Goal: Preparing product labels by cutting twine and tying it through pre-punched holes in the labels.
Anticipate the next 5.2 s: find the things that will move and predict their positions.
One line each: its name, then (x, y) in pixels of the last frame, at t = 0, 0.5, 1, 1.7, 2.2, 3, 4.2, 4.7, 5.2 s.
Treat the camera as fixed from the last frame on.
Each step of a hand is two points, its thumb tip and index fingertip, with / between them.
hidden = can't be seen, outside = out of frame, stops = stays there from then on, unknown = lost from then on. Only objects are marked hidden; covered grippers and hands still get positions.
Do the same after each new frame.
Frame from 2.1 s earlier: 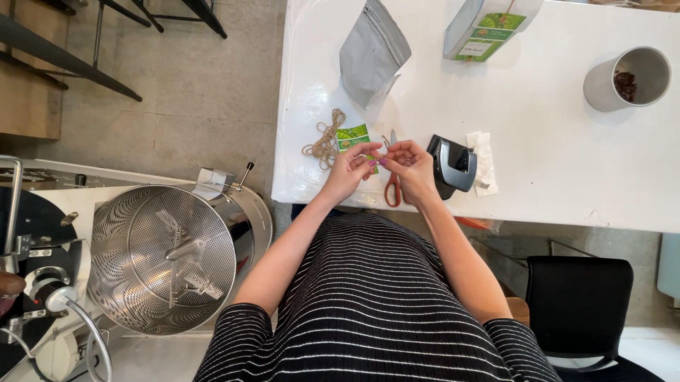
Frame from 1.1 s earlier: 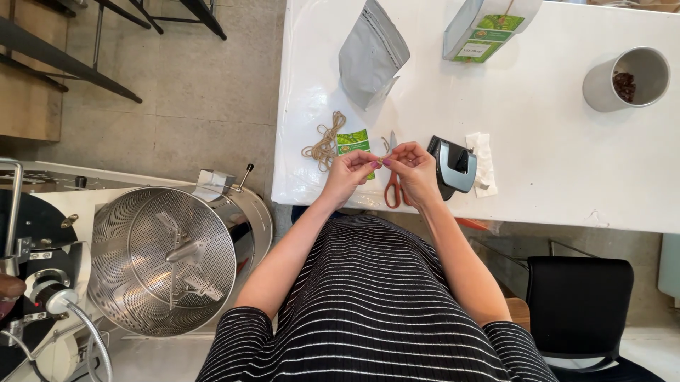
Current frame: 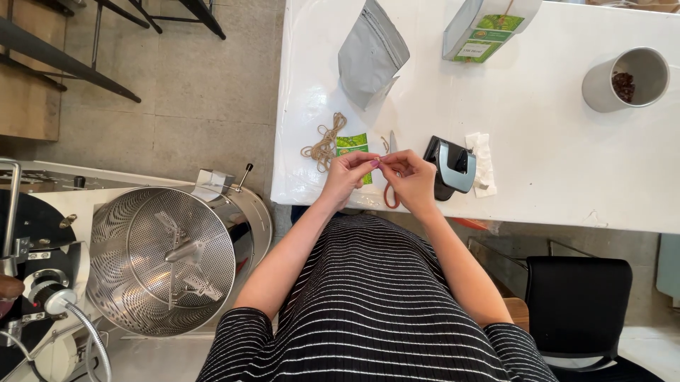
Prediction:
left hand: (379, 162)/(378, 155) (379, 161)/(379, 156) (379, 163)/(378, 161) (378, 161)/(375, 154) (377, 165)/(372, 150) (378, 163)/(377, 177) (372, 161)/(360, 185) stops
right hand: (379, 166)/(386, 161) (380, 165)/(388, 161) (382, 169)/(393, 167) (377, 170)/(377, 160) (382, 175)/(382, 174) (387, 178)/(383, 175) (384, 179)/(385, 181) stops

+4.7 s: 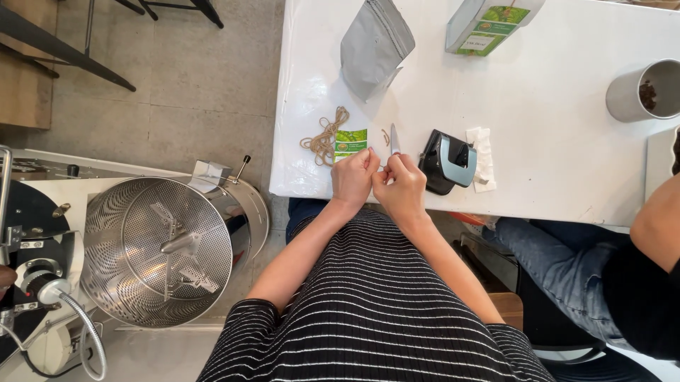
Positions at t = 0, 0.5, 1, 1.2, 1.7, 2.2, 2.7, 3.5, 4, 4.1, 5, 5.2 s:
green YSK Blend label card: (352, 149) (352, 149) (352, 149) (352, 149) (352, 149) (377, 143) (383, 131) (393, 127) (394, 123) (399, 124) (482, 141) (515, 145)
bundle of jute twine: (324, 139) (324, 140) (325, 139) (324, 138) (325, 138) (326, 140) (326, 142) (328, 146) (328, 148) (328, 148) (415, 170) (436, 175)
left hand: (373, 149)/(361, 172) (376, 154)/(362, 177) (373, 147)/(362, 170) (374, 148)/(366, 171) (340, 165)/(328, 163) (359, 168)/(365, 165) (367, 164)/(376, 161) (373, 169)/(383, 154) (375, 164)/(384, 144) (376, 166)/(385, 146) (411, 171)/(404, 151) (422, 171)/(417, 150)
right hand: (388, 172)/(389, 175) (387, 174)/(389, 178) (383, 175)/(386, 157) (377, 172)/(380, 160) (382, 175)/(384, 167) (394, 186)/(396, 178) (378, 178)/(383, 173) (385, 163)/(382, 156) (382, 170)/(378, 166) (380, 165)/(381, 175) (414, 184)/(419, 157) (481, 176)/(483, 165)

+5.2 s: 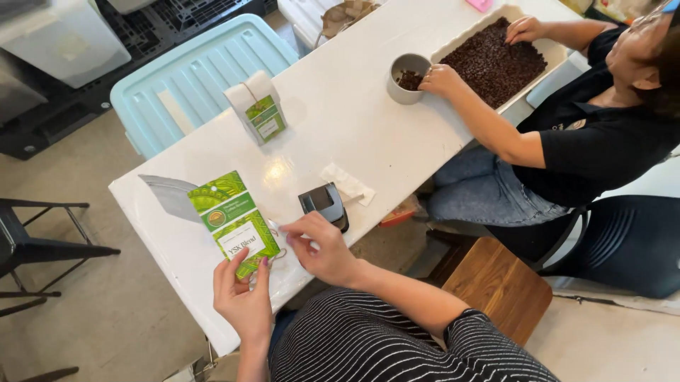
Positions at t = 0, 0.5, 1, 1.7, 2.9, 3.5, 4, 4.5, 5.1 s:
green YSK Blend label card: (235, 223) (274, 229) (280, 223) (276, 220) (261, 226) (274, 226) (281, 230) (279, 230) (269, 229)
bundle of jute twine: (274, 255) (226, 276) (227, 272) (231, 260) (229, 253) (234, 260) (234, 264) (236, 261) (231, 259)
left hand: (262, 259)/(245, 249) (280, 272)/(272, 255) (280, 269)/(273, 253) (283, 266)/(269, 249) (270, 271)/(258, 256) (275, 281)/(265, 259) (277, 282)/(269, 261) (277, 282)/(267, 262) (271, 277)/(264, 256)
right hand: (292, 236)/(281, 230) (286, 267)/(276, 268) (280, 264)/(279, 251) (283, 269)/(275, 257) (294, 257)/(290, 246) (284, 271)/(279, 269) (282, 275)/(283, 271) (281, 275)/(282, 273) (277, 273)/(273, 267)

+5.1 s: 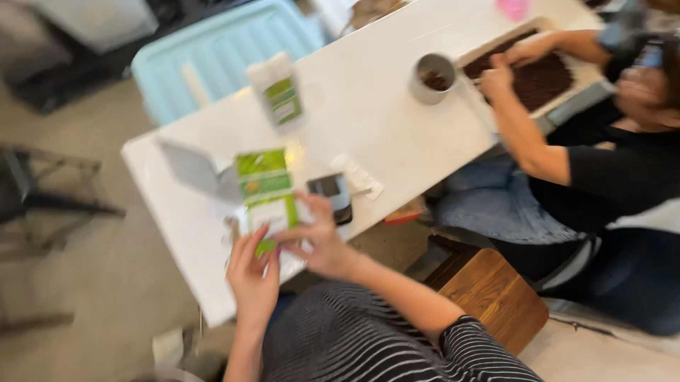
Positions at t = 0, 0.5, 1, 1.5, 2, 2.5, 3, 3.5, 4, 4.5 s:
green YSK Blend label card: (268, 199) (241, 183) (215, 202) (219, 206) (218, 234) (173, 280) (108, 263) (123, 245) (169, 271) (187, 255)
bundle of jute twine: (233, 229) (205, 242) (195, 255) (197, 254) (203, 247) (247, 246) (255, 235) (245, 229) (270, 210) (261, 200)
left hand: (274, 248)/(267, 227) (269, 232)/(255, 206) (255, 247)/(234, 224) (257, 252)/(236, 231) (240, 257)/(235, 249) (195, 302)/(191, 288) (161, 289)/(156, 278) (172, 277)/(167, 266) (183, 306)/(182, 291) (198, 284)/(202, 275)
right hand: (281, 244)/(276, 238) (274, 232)/(278, 208) (269, 247)/(273, 198) (268, 249)/(263, 216) (258, 243)/(246, 240) (248, 236)/(250, 236) (264, 241)/(261, 239) (243, 267)/(241, 266) (264, 186)/(269, 198) (274, 131)/(276, 145)

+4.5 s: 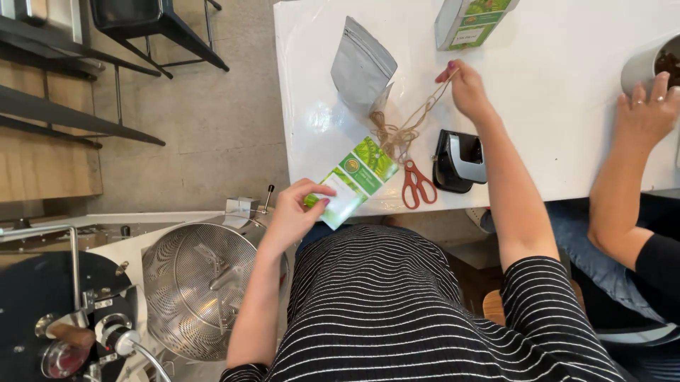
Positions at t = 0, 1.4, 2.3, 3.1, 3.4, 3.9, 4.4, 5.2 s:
green YSK Blend label card: (353, 181) (350, 151) (328, 127) (328, 127) (328, 127) (328, 127) (328, 127) (354, 153)
bundle of jute twine: (397, 134) outside stops
plain grey-white stand-up pouch: (363, 70) (357, 88) (340, 82) (340, 105) (336, 105) (345, 94) (338, 89) (337, 79)
left hand: (327, 200)/(336, 195) (346, 171)/(351, 164) (324, 78)/(327, 78) (331, 106)/(328, 101) (327, 106)/(335, 100) (340, 126)/(343, 68) (337, 112)/(327, 59) (350, 170)/(347, 162)
right hand: (453, 61)/(444, 79) (362, 86)/(366, 91) (360, 87)/(351, 78) (374, 95)/(364, 120) (338, 109)/(345, 108) (338, 115)/(351, 109) (341, 116)/(346, 68) (336, 100)/(360, 62)

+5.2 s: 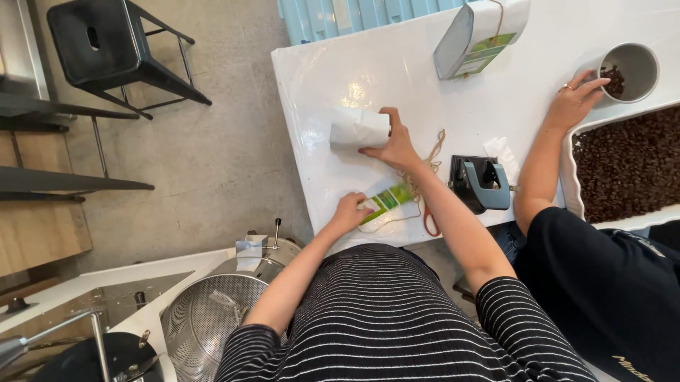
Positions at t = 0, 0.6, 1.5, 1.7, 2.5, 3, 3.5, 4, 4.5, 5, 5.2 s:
green YSK Blend label card: (385, 201) (348, 153) (365, 150) (357, 145) (345, 145) (346, 124) (330, 123) (361, 185) (366, 179) (368, 186) (371, 187)
bundle of jute twine: (423, 177) (423, 177) (423, 177) (423, 177) (423, 177) (412, 160) (409, 160) (418, 171) (409, 174) (422, 176) (433, 183)
plain grey-white stand-up pouch: (359, 132) (372, 132) (363, 125) (354, 129) (345, 146) (348, 133) (347, 129) (360, 185) (364, 181) (364, 187) (365, 187)
left hand: (374, 210)/(369, 202) (354, 164)/(348, 156) (371, 152)/(348, 112) (368, 143)/(334, 112) (354, 134)/(313, 129) (346, 119)/(324, 121) (331, 114)/(342, 118) (364, 182)/(364, 151) (369, 173)/(337, 151) (369, 168)/(373, 155) (369, 165)/(374, 162)
right hand: (360, 152)/(379, 113) (367, 154)/(379, 112) (366, 147)/(375, 111) (365, 144)/(379, 106) (342, 163)/(362, 113) (369, 174)/(382, 157) (378, 190)/(378, 198) (386, 144)/(385, 149) (379, 142)/(377, 148) (373, 166)/(375, 168) (380, 167)/(376, 168)

